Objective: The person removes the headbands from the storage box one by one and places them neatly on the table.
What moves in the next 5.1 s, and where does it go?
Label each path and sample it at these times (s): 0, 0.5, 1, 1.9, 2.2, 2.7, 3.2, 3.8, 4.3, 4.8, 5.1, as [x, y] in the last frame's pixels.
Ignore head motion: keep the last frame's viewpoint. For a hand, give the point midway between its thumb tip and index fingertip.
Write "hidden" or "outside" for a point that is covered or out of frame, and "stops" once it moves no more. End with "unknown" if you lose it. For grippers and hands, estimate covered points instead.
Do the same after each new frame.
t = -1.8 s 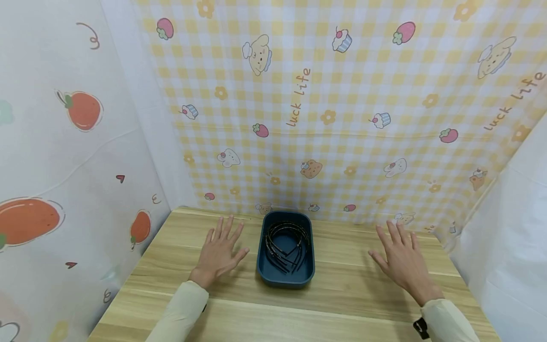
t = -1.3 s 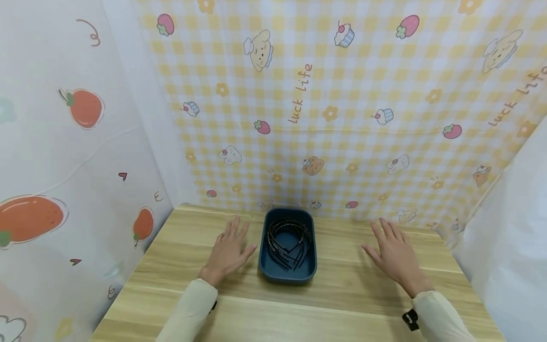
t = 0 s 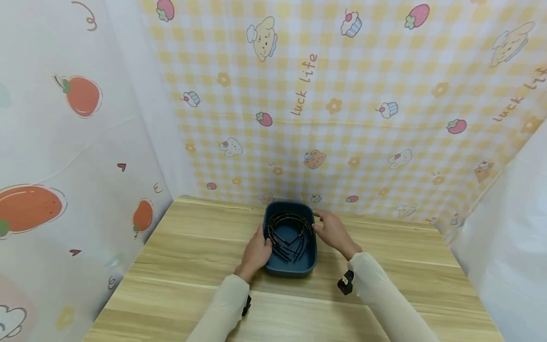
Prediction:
thin black headband: hidden hidden hidden hidden [288, 231] [288, 230] [291, 228] [307, 219] [321, 221] [328, 225] [328, 230]
right hand: [310, 220] [299, 219] [294, 220] [293, 223] [296, 226] [300, 226] [307, 222] [322, 215] [335, 218] [343, 224] [342, 227]

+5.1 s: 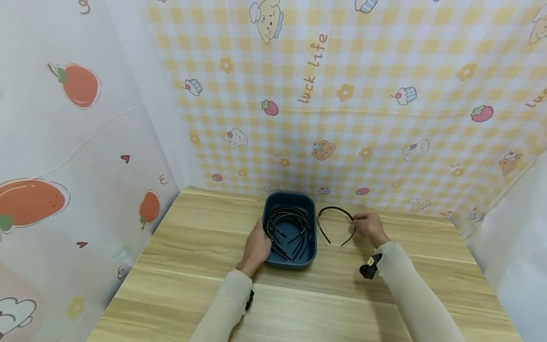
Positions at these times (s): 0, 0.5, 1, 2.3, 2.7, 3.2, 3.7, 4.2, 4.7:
black wavy headband: hidden hidden hidden hidden [287, 228] [286, 226] [285, 226] [287, 228] [298, 223]
right hand: [351, 222] [351, 224] [329, 205] [290, 208] [292, 208] [295, 210] [295, 214] [297, 216] [313, 212]

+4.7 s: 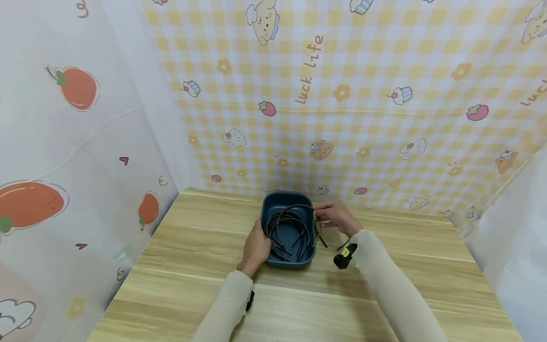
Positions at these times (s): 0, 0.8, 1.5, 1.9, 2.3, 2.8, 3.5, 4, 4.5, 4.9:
black wavy headband: [297, 223] [328, 221] [352, 225] [363, 227] [372, 230] [375, 233] stops
right hand: [312, 212] [344, 212] [366, 219] [376, 222] [384, 224] [388, 227] [388, 225] [378, 211] [328, 202] [298, 207]

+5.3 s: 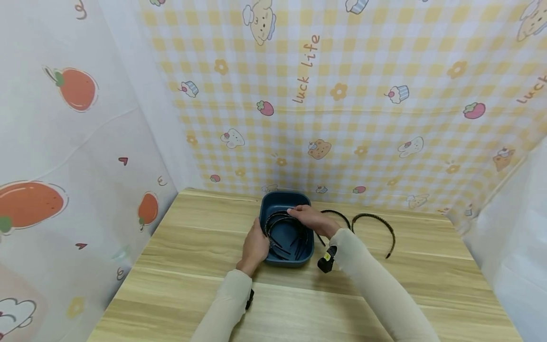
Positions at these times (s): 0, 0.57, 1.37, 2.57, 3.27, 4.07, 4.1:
black headband with metallic accents: hidden [283, 232] [284, 234] [295, 214] [319, 211] [362, 216] [364, 216]
right hand: [286, 212] [289, 215] [291, 224] [308, 207] [333, 201] [376, 207] [378, 207]

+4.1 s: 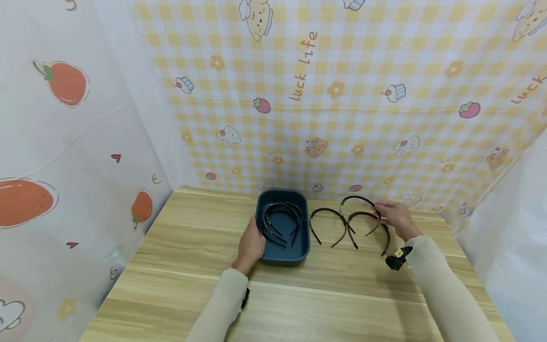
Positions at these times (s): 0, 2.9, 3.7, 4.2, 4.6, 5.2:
black headband with metallic accents: [360, 215] [411, 239] stops

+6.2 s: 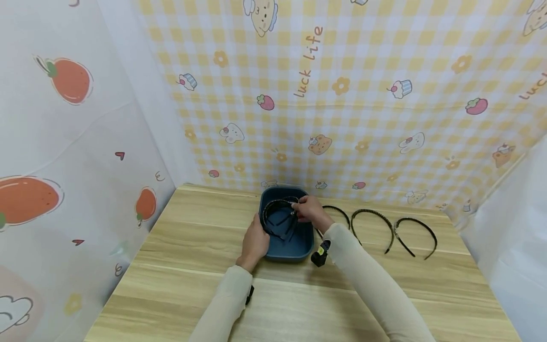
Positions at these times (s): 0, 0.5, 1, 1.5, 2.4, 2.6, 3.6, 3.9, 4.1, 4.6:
black toothed headband: [281, 215] [280, 214] [282, 211] [287, 197] [290, 182] [291, 184] [316, 210] [322, 224] [327, 231] [334, 246]
right hand: [292, 204] [291, 208] [293, 205] [301, 195] [306, 184] [309, 184] [334, 206] [340, 218] [345, 225] [351, 242]

